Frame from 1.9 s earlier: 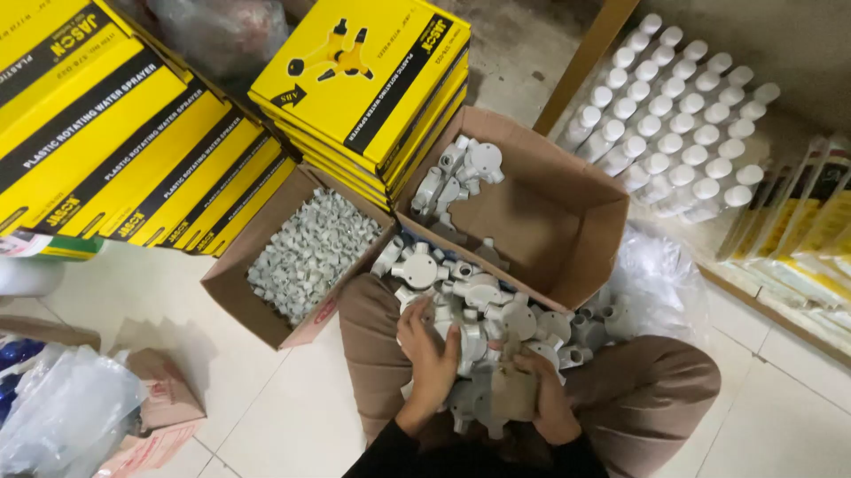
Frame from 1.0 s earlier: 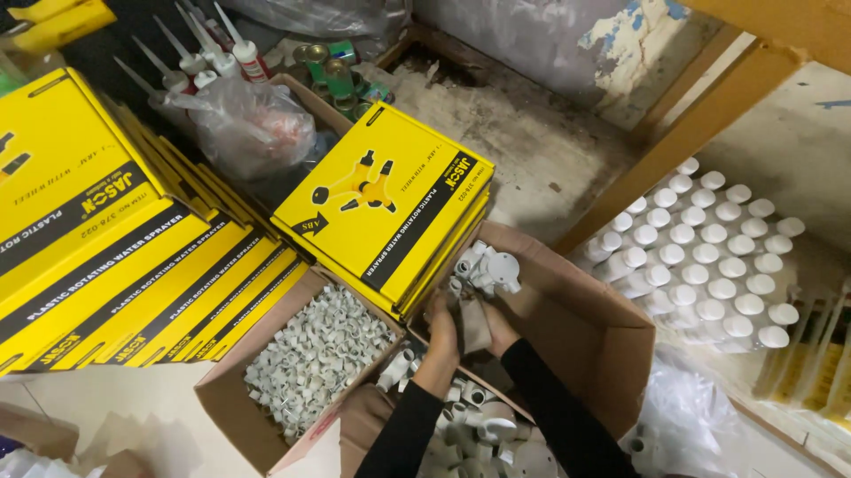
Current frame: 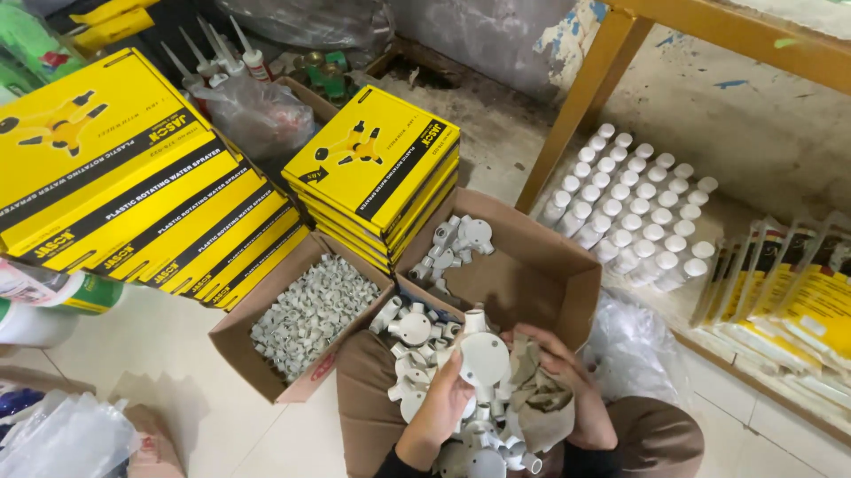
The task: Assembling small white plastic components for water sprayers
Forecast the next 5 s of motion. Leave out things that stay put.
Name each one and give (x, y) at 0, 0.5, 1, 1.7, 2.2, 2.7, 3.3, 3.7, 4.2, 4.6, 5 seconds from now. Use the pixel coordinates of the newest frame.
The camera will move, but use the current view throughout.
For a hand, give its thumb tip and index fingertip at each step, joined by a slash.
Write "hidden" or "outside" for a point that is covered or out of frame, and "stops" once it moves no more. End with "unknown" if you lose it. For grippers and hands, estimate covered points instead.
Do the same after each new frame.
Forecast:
beige wiping cloth: (540, 396) (492, 355) (490, 382) (428, 394) (382, 412) (409, 407) (446, 399) (523, 374) (532, 358) (534, 399) (542, 366)
white round plastic fitting: (483, 356) (463, 377) (454, 372) (400, 371) (364, 370) (380, 367) (422, 365) (476, 396) (494, 390) (492, 377) (496, 383)
left hand: (456, 351)/(486, 332) (498, 423)/(480, 366) (443, 397)/(460, 337) (368, 388)/(397, 327) (323, 395)/(347, 314) (337, 392)/(363, 317) (383, 382)/(408, 312) (440, 391)/(470, 331) (462, 384)/(490, 333) (468, 363)/(466, 356) (484, 366)/(473, 361)
right hand: (542, 357)/(517, 327) (494, 375)/(499, 342) (478, 412)/(475, 406) (424, 410)/(411, 407) (375, 427)/(366, 420) (404, 418)/(394, 409) (439, 410)/(431, 403) (512, 382)/(509, 382) (524, 369)/(523, 363) (526, 402)/(538, 388) (540, 383)/(540, 377)

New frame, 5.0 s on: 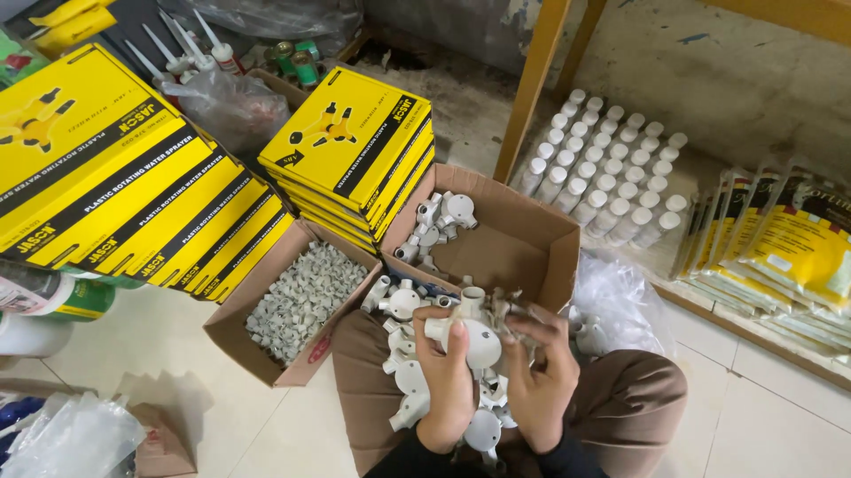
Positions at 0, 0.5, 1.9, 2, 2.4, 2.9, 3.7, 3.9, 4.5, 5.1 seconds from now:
beige wiping cloth: (512, 316) (506, 350) (493, 337) (476, 368) (504, 332) (512, 340) (479, 365) (494, 332) (482, 370) (489, 357)
left hand: (459, 323)/(451, 321) (442, 300)/(461, 299) (435, 337)/(448, 321) (426, 330)/(453, 315) (434, 340)/(450, 320) (440, 347)/(460, 330) (446, 325)/(458, 309) (459, 339)/(471, 316) (461, 335)/(470, 313) (466, 327)/(472, 325)
right hand: (512, 332)/(510, 326) (505, 355)/(517, 358) (487, 361)/(483, 353) (481, 378)/(466, 377) (504, 349)/(496, 339) (511, 350)/(501, 345) (476, 378)/(470, 375) (490, 357)/(480, 355) (491, 380)/(475, 375) (522, 355)/(499, 356)

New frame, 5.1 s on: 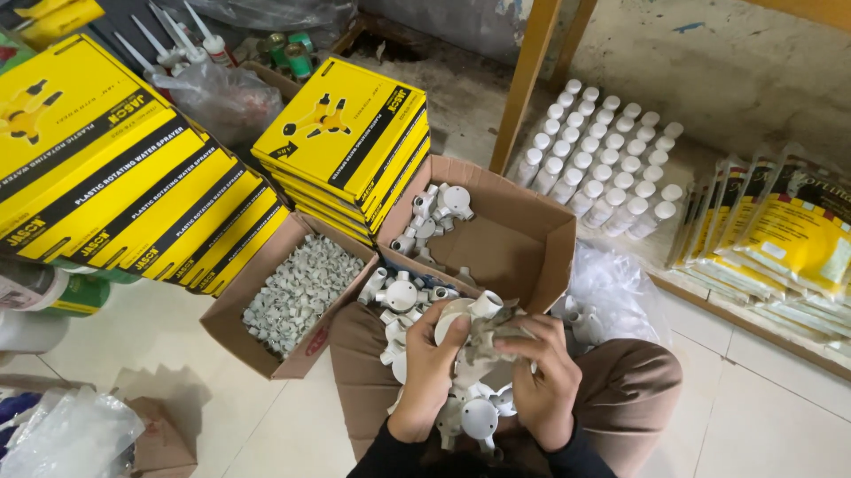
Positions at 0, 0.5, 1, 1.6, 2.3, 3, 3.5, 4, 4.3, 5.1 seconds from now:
beige wiping cloth: (489, 345) (501, 351) (536, 335) (510, 373) (508, 377) (530, 391) (541, 379) (534, 420) (564, 379) (468, 289)
white round plastic fitting: (463, 323) (456, 330) (445, 305) (469, 322) (465, 329) (486, 335) (482, 339) (479, 367) (477, 371) hidden
left hand: (466, 315)/(473, 313) (453, 321)/(462, 309) (418, 305)/(445, 284) (440, 321)/(469, 304) (437, 328)/(447, 299) (471, 350)/(468, 311) (469, 349)/(465, 323) (481, 379)/(465, 354) (458, 341)/(449, 318) (448, 273)/(453, 260)
right hand: (522, 343)/(499, 344) (515, 341)/(505, 332) (551, 323)/(551, 298) (505, 333)/(499, 320) (501, 337)/(488, 325) (506, 369)/(511, 351) (514, 379)/(511, 360) (509, 388)/(510, 368) (555, 343)/(538, 336) (468, 274)/(469, 282)

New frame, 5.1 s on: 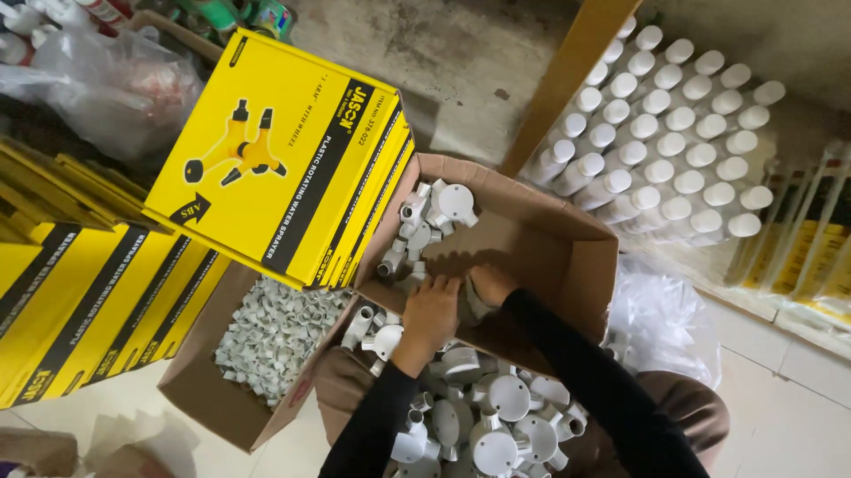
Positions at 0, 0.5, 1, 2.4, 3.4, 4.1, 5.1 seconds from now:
beige wiping cloth: (475, 300) (473, 310) (520, 307) outside outside outside outside
white round plastic fitting: hidden hidden (473, 291) outside outside outside outside
left hand: (450, 305)/(456, 285) (453, 313)/(462, 278) (429, 289)/(419, 263) outside outside outside outside/(454, 477)
right hand: (474, 283)/(475, 292) (472, 287)/(482, 291) (502, 302)/(508, 282) outside outside outside outside

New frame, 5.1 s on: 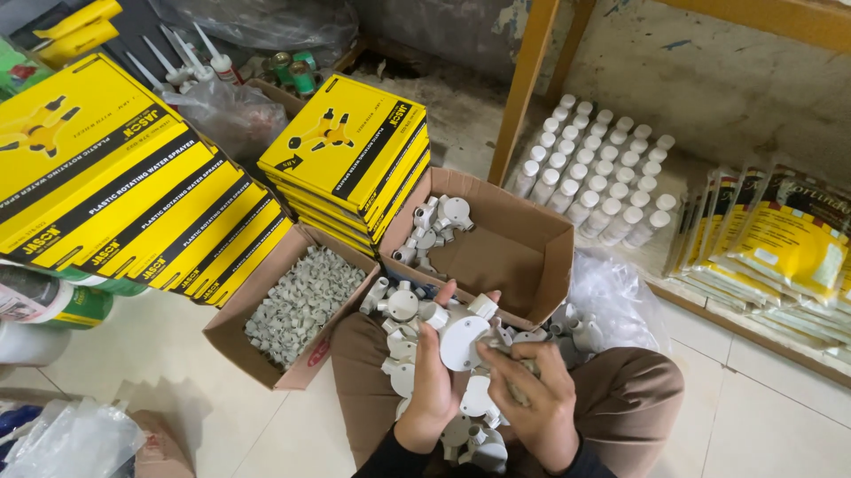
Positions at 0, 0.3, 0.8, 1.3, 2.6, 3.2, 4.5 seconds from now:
beige wiping cloth: (503, 356) (505, 351) (523, 366) (495, 351) (513, 335) (524, 334) (518, 344)
white round plastic fitting: (463, 340) (465, 340) (468, 337) (474, 359) (477, 354) stops
left hand: (422, 325)/(454, 285) (423, 328)/(454, 289) (427, 329)/(463, 296) (446, 331)/(482, 333) (471, 324)/(486, 336) (473, 325)/(466, 296) (496, 360)/(482, 328)
right hand: (502, 363)/(486, 345) (499, 369)/(486, 347) (508, 367)/(499, 344) (499, 345)/(490, 341) (524, 332)/(534, 339) (531, 328)/(541, 326) (532, 322)/(519, 319)

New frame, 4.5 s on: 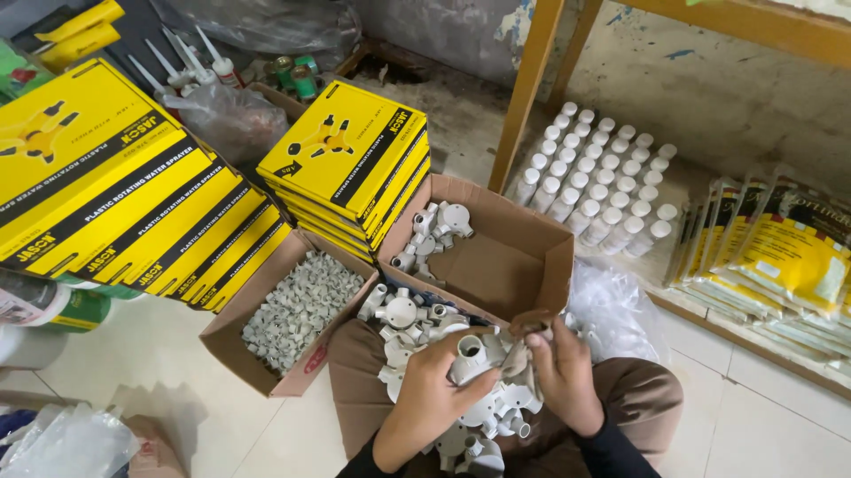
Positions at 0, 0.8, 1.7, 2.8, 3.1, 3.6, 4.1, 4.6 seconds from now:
beige wiping cloth: (519, 353) (524, 342) (498, 356) (480, 373) (502, 369) (497, 391) (522, 368) (505, 365)
white round plastic fitting: (479, 358) (478, 354) (483, 364) (465, 328) (438, 324) (464, 336) (462, 355) (459, 355)
left hand: (496, 371)/(482, 338) (494, 359)/(471, 334) (458, 355)/(481, 310) (455, 338)/(453, 320) (416, 326)/(425, 296) (455, 354)/(452, 320) (431, 369)/(442, 335) (421, 374)/(441, 335)
right hand: (533, 331)/(520, 328) (531, 350)/(520, 332) (490, 395)/(498, 342) (500, 379)/(478, 369) (502, 374)/(503, 361) (483, 394)/(505, 383) (547, 379)/(548, 349) (505, 363)/(490, 364)

